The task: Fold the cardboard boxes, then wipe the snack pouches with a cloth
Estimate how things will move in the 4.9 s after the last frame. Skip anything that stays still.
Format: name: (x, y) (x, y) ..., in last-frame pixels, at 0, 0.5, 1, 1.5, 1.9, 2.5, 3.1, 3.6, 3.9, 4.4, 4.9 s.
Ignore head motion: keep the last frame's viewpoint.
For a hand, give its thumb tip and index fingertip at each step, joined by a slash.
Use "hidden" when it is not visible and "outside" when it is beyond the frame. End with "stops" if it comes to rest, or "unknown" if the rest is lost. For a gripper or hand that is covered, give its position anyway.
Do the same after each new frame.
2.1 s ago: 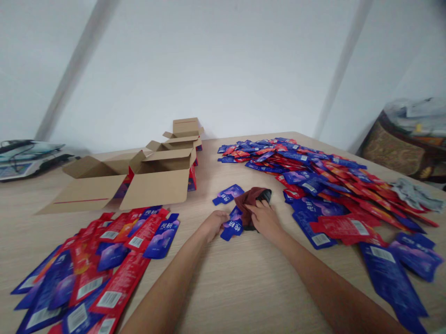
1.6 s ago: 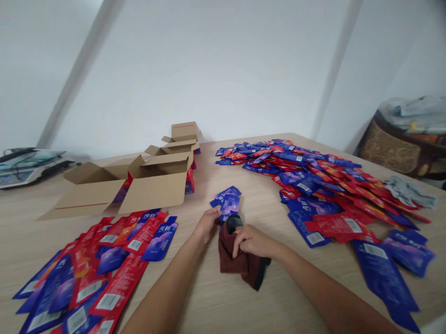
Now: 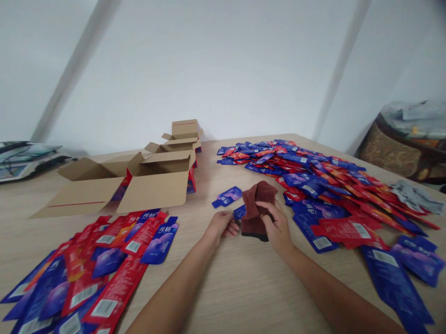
brown cloth: (256, 209) (253, 205) (235, 222) (261, 201) (261, 203) (260, 202) (242, 208) (236, 215) (261, 201) (239, 215) (237, 216)
small blue snack pouch: (239, 212) (241, 220) (240, 220) (240, 220) (207, 226) (171, 228) stops
small blue snack pouch: (228, 197) (228, 197) (228, 197) (228, 197) (228, 197) (232, 196) (234, 226) (238, 217) (240, 211) (262, 212) (260, 212)
left hand: (237, 215)/(238, 219) (237, 225)/(236, 227) (231, 228)/(230, 232) (230, 220)/(229, 211) (228, 230)/(225, 223) (221, 202)/(214, 201) (240, 224)/(242, 223) unknown
right hand: (262, 217)/(252, 206) (261, 215)/(249, 207) (247, 228)/(233, 219) (267, 210)/(257, 202) (267, 209)/(258, 202) (266, 208)/(257, 201) (250, 221)/(238, 211) (247, 225)/(234, 213) (269, 208)/(259, 199) (251, 223)/(238, 210) (251, 225)/(236, 211)

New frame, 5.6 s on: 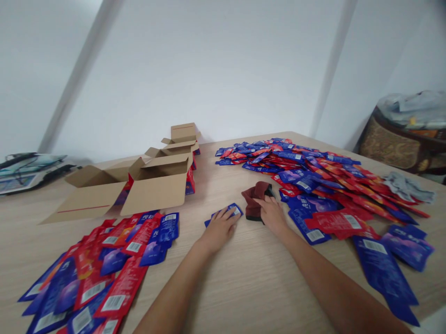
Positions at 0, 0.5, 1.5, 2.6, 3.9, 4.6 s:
brown cloth: (255, 199) (255, 198) (264, 191) (248, 200) (243, 206) (256, 200)
small blue snack pouch: (227, 213) hidden hidden (179, 219) stops
small blue snack pouch: hidden hidden hidden (249, 234) (228, 213) (233, 207)
right hand: (264, 207)/(254, 199) (262, 205)/(253, 197) (271, 192)/(266, 185) (257, 208)/(246, 200) (250, 217)/(238, 206) (261, 208)/(252, 200)

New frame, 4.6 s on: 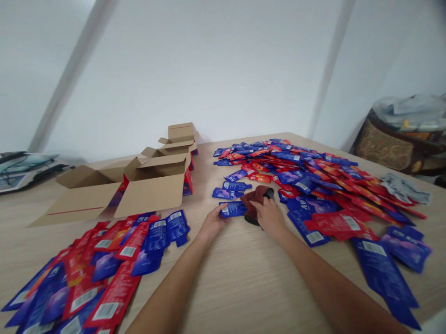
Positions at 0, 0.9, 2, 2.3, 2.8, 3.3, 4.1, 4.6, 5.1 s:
brown cloth: (255, 202) (244, 212) (256, 203) (257, 201) (256, 198) (253, 201) (237, 216) (258, 200) (246, 203)
small blue snack pouch: (233, 210) (229, 220) (193, 230) (183, 233) stops
small blue snack pouch: (224, 194) (224, 194) (224, 194) (227, 193) (237, 201) (238, 222) (238, 220) (238, 219) (231, 218)
left hand: (229, 222)/(230, 204) (226, 214)/(227, 226) unknown
right hand: (260, 210)/(252, 201) (249, 219)/(239, 208) (258, 208)/(252, 201) (258, 204)/(253, 196) (257, 203)/(251, 193) (254, 211)/(246, 207) (246, 220)/(235, 212) (253, 209)/(254, 202) (246, 217)/(238, 202)

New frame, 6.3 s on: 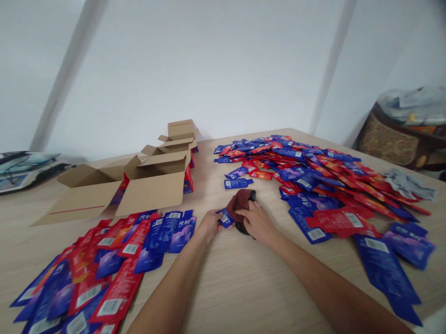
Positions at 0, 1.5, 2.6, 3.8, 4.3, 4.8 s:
brown cloth: (240, 206) (258, 196) (251, 201) (256, 198) (238, 225) (241, 209)
small blue snack pouch: (226, 218) (163, 254) stops
small blue snack pouch: (237, 184) (237, 184) (235, 215) hidden (234, 210) (230, 224)
left hand: (227, 214)/(231, 212) (218, 202)/(218, 194) (234, 221)/(233, 202) unknown
right hand: (246, 220)/(236, 214) (256, 202)/(252, 195) (250, 214)/(245, 206) (255, 209)/(248, 200) (246, 227)/(236, 231) (246, 219)/(237, 212)

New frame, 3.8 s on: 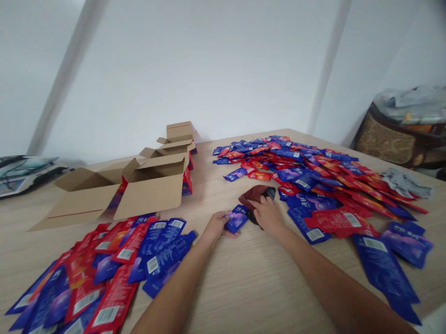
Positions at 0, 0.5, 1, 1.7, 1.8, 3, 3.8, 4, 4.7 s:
brown cloth: (255, 199) (237, 226) (240, 210) (256, 199) (258, 198) (258, 198) (259, 193) (240, 202) (232, 213)
small blue snack pouch: hidden (232, 211) (229, 225) (231, 221) (232, 221) hidden hidden hidden hidden
small blue snack pouch: (236, 174) (236, 174) (236, 174) (236, 174) (236, 174) (236, 174) hidden hidden (254, 208)
right hand: (254, 210)/(247, 201) (245, 228)/(235, 232) (245, 220)/(236, 213) (258, 206)/(252, 200) (260, 205)/(253, 198) (258, 205)/(252, 197) (262, 200)/(254, 190) (245, 216)/(236, 205) (243, 220)/(233, 211)

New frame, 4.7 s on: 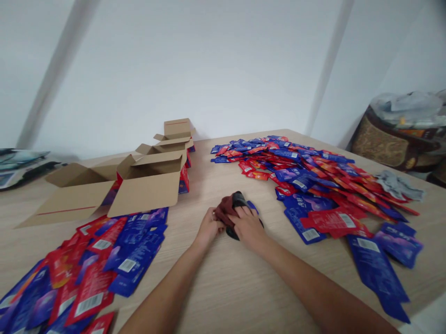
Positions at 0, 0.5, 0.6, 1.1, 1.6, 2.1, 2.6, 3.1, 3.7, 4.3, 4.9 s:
brown cloth: (229, 212) (260, 195) (263, 192) (257, 195) (255, 197) (255, 197) (256, 194) (259, 192) (266, 188) (241, 198) (258, 196)
small blue snack pouch: (251, 208) (239, 207) (234, 201) (237, 215) (234, 212) (233, 213) (227, 210) (163, 242) stops
small red snack pouch: hidden hidden hidden hidden hidden hidden hidden hidden (255, 173) (229, 214) (241, 208)
left hand: (226, 225)/(223, 213) (228, 217)/(230, 215) (227, 210)/(229, 218) (229, 222)/(229, 226) (226, 220)/(226, 225) (222, 220)/(223, 230) (239, 228)/(237, 214) (205, 215)/(200, 214) (254, 184)/(255, 176) (237, 237)/(240, 227) (236, 208)/(236, 210)
right hand: (240, 220)/(230, 211) (265, 200)/(257, 190) (269, 198)/(261, 186) (257, 206)/(249, 200) (256, 209)/(247, 200) (256, 207)/(248, 200) (260, 204)/(253, 195) (263, 199)/(257, 187) (270, 195)/(267, 182) (246, 213)/(240, 207) (264, 197)/(258, 192)

